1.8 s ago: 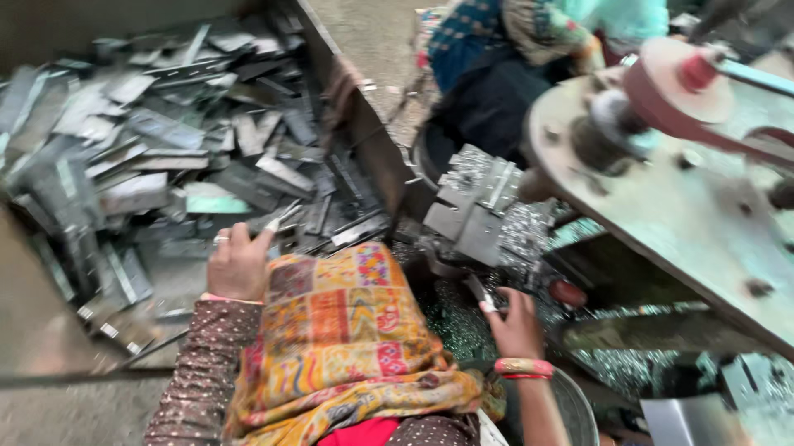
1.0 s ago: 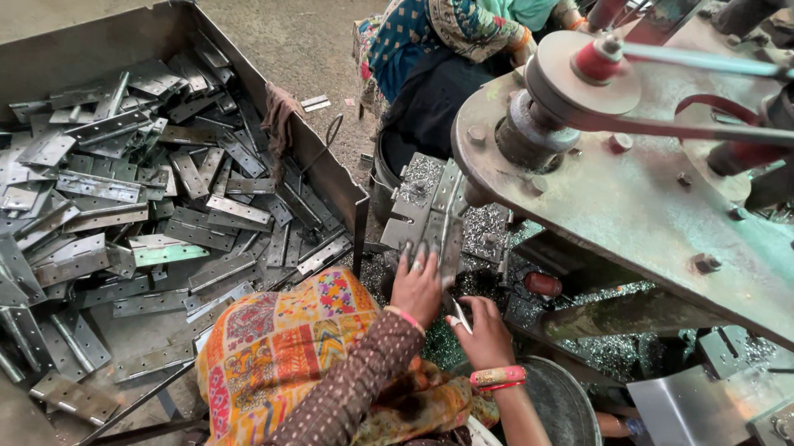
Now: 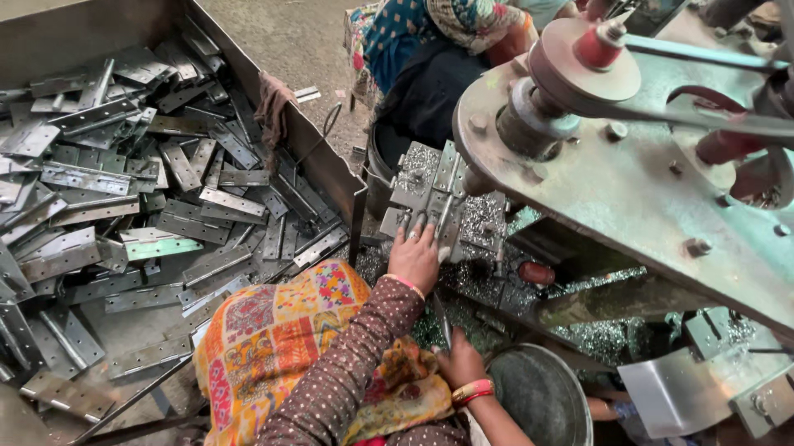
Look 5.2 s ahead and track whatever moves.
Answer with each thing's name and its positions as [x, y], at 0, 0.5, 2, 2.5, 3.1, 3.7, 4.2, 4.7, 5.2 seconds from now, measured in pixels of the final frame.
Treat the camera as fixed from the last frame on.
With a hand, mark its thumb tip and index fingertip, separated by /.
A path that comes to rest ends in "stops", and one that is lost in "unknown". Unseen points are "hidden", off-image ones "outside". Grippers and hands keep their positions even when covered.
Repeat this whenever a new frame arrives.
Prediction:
steel hinge: [443, 221] [442, 207] [450, 186] [458, 267] [415, 220] [438, 221] [439, 212] stops
metal drill press lever: [444, 325] [445, 327] [456, 315] [477, 321] [477, 321] [446, 331] [451, 310] [450, 304] [454, 318]
left hand: [434, 258]/[432, 241] [439, 240]/[436, 225] [444, 228]/[442, 225] [450, 284]/[450, 274] [447, 253]/[422, 227] [445, 252]/[432, 244] [447, 237]/[435, 222] [434, 245]/[431, 235] [440, 247]/[437, 232]
right hand: [431, 352]/[450, 339] [439, 352]/[457, 338] [447, 329]/[468, 318] [503, 294]/[528, 282] [494, 294]/[516, 282] [437, 356]/[457, 327] [442, 342]/[463, 327] stops

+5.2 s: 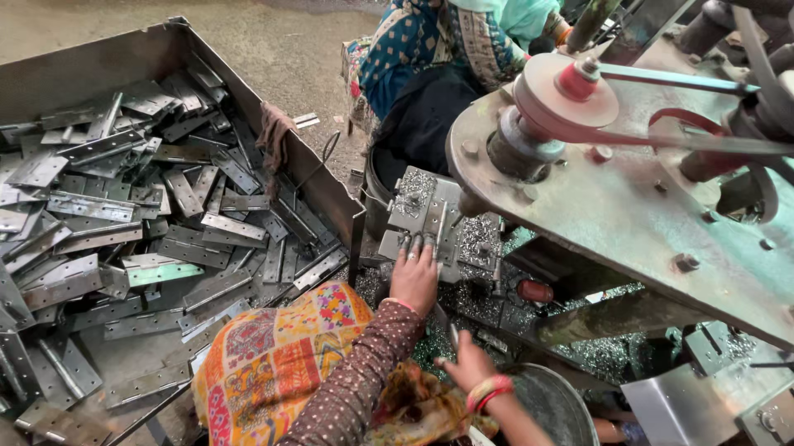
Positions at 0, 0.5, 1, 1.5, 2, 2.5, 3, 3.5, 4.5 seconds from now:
steel hinge: [438, 227] [441, 209] [441, 203] [446, 197] stops
steel hinge: [148, 385] [148, 385] [148, 385] [148, 385] [153, 383] [188, 313] [439, 258] [433, 252] [457, 290]
metal drill press lever: [452, 332] [445, 337] [442, 352] [450, 302] [463, 302] [445, 311] [454, 320] [458, 317] [467, 333]
left hand: [435, 262]/[432, 247] [434, 262]/[433, 245] [438, 243]/[439, 235] [216, 303]/[219, 303] [143, 399]/[150, 374] [190, 331]/[194, 311] [430, 288]/[436, 261] [430, 280]/[432, 264] [464, 311]/[462, 303]
right hand: [441, 356]/[463, 342] [436, 367]/[456, 352] [438, 369]/[453, 359] [466, 301]/[484, 283] [477, 300]/[494, 287] [454, 319]/[468, 300] [453, 328]/[467, 307] [454, 326]/[468, 304] [473, 323]/[482, 296]

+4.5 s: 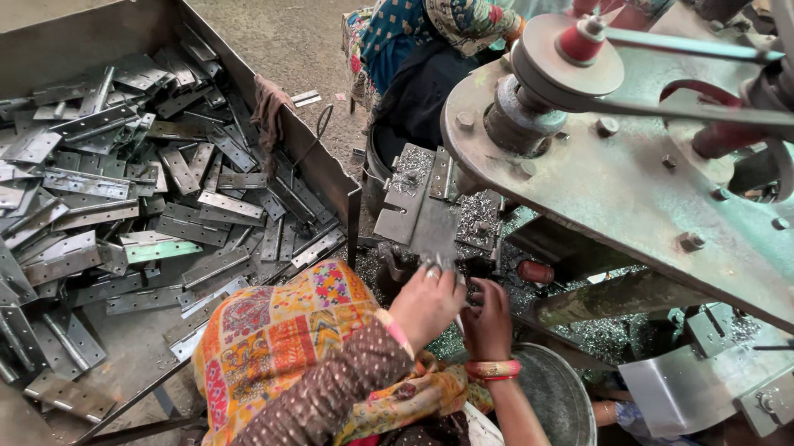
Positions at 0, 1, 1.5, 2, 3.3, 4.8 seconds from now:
steel hinge: [444, 175] [444, 175] [449, 156] hidden hidden hidden
steel hinge: [447, 273] [434, 222] [435, 206] [433, 217] [440, 197] [434, 220]
metal drill press lever: [457, 316] [448, 308] [449, 297] [446, 322] [449, 303] [442, 328]
left hand: [453, 294]/[451, 285] [433, 258]/[426, 242] [432, 246]/[428, 232] [430, 254]/[427, 241] [431, 255]/[430, 252] [438, 245]/[430, 230]
right hand: [464, 306]/[474, 279] [449, 322]/[467, 299] [439, 330]/[460, 316] [435, 344]/[459, 329] [454, 309]/[475, 292] [433, 349]/[454, 326]

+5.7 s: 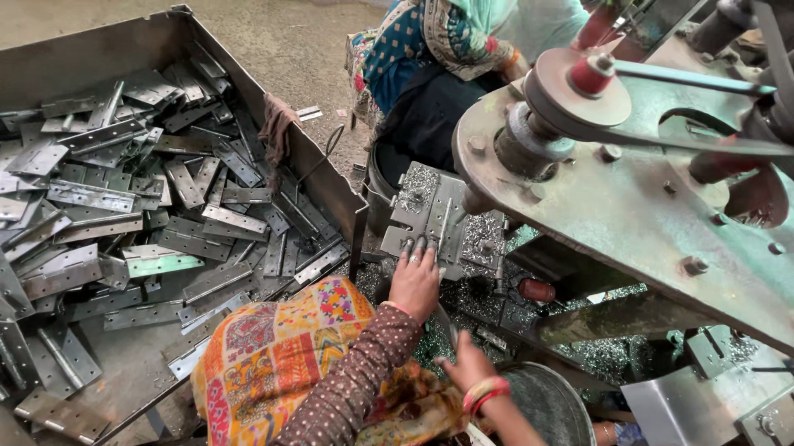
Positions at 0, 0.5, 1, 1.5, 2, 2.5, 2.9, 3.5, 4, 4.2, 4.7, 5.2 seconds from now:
steel hinge: [442, 229] [444, 202] [449, 195] [450, 195] [450, 195] [450, 195] [450, 195] [450, 195] [452, 186] [453, 192] [456, 167] hidden
steel hinge: [216, 284] [216, 284] [216, 284] [189, 294] [223, 271] [423, 236] [437, 251] [445, 240] [444, 232] [445, 241] [447, 213] [440, 225]
metal drill press lever: [450, 332] [447, 330] [457, 345] [465, 306] [459, 314] [456, 314] [457, 319] [450, 337] [455, 322] [449, 347] [458, 322] [453, 318]
left hand: [440, 268]/[433, 254] [439, 255]/[438, 243] [438, 243]/[439, 242] [244, 256]/[244, 257] [225, 271]/[230, 261] [429, 265]/[418, 242] [445, 284]/[426, 263] [448, 261]/[438, 248] [443, 260]/[436, 247] [440, 260]/[437, 247] [451, 246]/[442, 237] [440, 261]/[436, 249]
right hand: [441, 354]/[463, 340] [435, 358]/[457, 348] [442, 359]/[463, 356] [469, 322]/[486, 300] [457, 323]/[473, 305] [450, 324]/[465, 307] [446, 328]/[464, 311] [447, 354]/[466, 342] [445, 346]/[466, 333] [440, 362]/[457, 358] [449, 345]/[469, 333] [446, 341]/[468, 330]

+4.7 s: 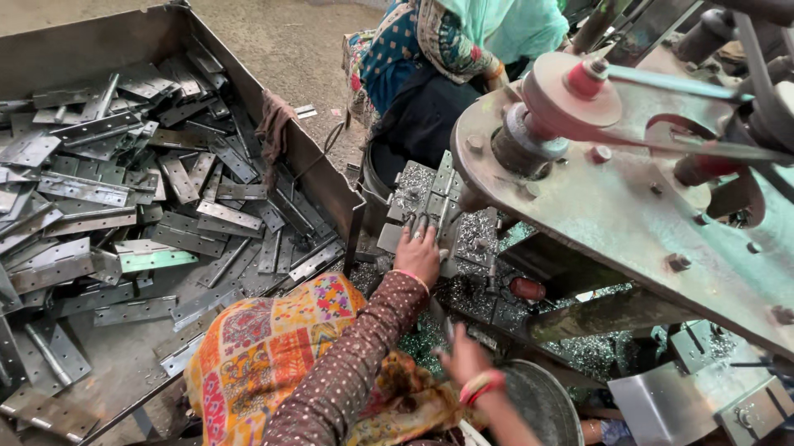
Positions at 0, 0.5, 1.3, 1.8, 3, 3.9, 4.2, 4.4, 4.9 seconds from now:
steel hinge: [439, 219] [431, 231] [440, 208] [442, 199] [418, 259] [434, 243] [434, 241] [434, 244] [435, 233]
metal drill press lever: [448, 327] [443, 323] [437, 343] [443, 322] [462, 334] [439, 341] [443, 330] [446, 326] [449, 322]
left hand: [442, 252]/[433, 243] [431, 266]/[427, 254] [440, 247]/[435, 242] [437, 240]/[435, 234] [461, 264]/[464, 254] [426, 276]/[425, 259] [426, 278]/[425, 261] [425, 279]/[424, 262] [432, 266]/[428, 252]
right hand: [438, 350]/[458, 338] [435, 346]/[457, 335] [431, 361]/[451, 354] [432, 350]/[455, 341] [488, 310]/[513, 298] [431, 355]/[460, 331] [430, 363]/[456, 341] [437, 351]/[456, 336] [436, 345]/[459, 333]

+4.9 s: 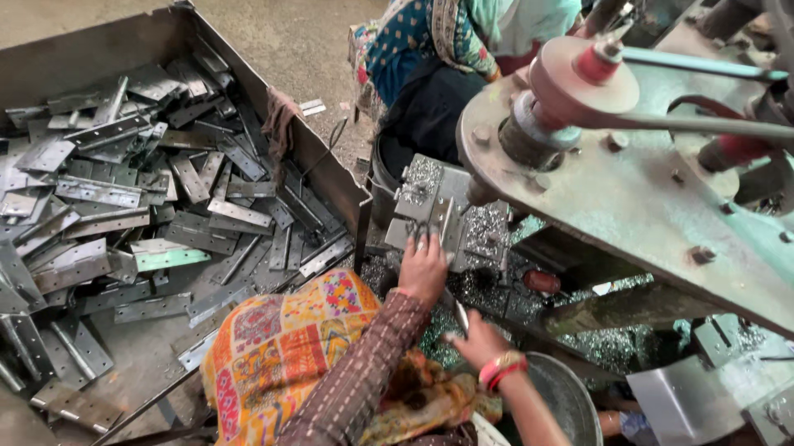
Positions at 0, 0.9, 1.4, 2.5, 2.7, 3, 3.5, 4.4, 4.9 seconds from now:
steel hinge: [443, 224] [446, 210] [452, 193] [451, 191] [451, 191] [451, 191] [451, 191] [453, 179] [453, 171]
steel hinge: [195, 334] [195, 334] [195, 334] [171, 338] [212, 294] [382, 255] [440, 266] [444, 229] [443, 216]
metal drill press lever: [459, 313] [446, 340] [453, 327] [459, 311] [456, 307] [458, 309] [462, 316] [450, 339] [455, 319]
left hand: [440, 258]/[436, 244] [445, 250]/[438, 238] [444, 236]/[443, 228] [191, 338]/[191, 334] [210, 293]/[212, 284] [393, 280]/[397, 264] [452, 300]/[446, 285] [446, 261]/[435, 247] [443, 247]/[438, 234]
right hand: [447, 337]/[470, 324] [439, 355]/[456, 354] [445, 352]/[466, 342] [469, 309]/[480, 289] [468, 316]/[479, 294] [466, 318]/[481, 296] [465, 316]/[479, 295] [440, 359]/[462, 335] [446, 342]/[467, 331]

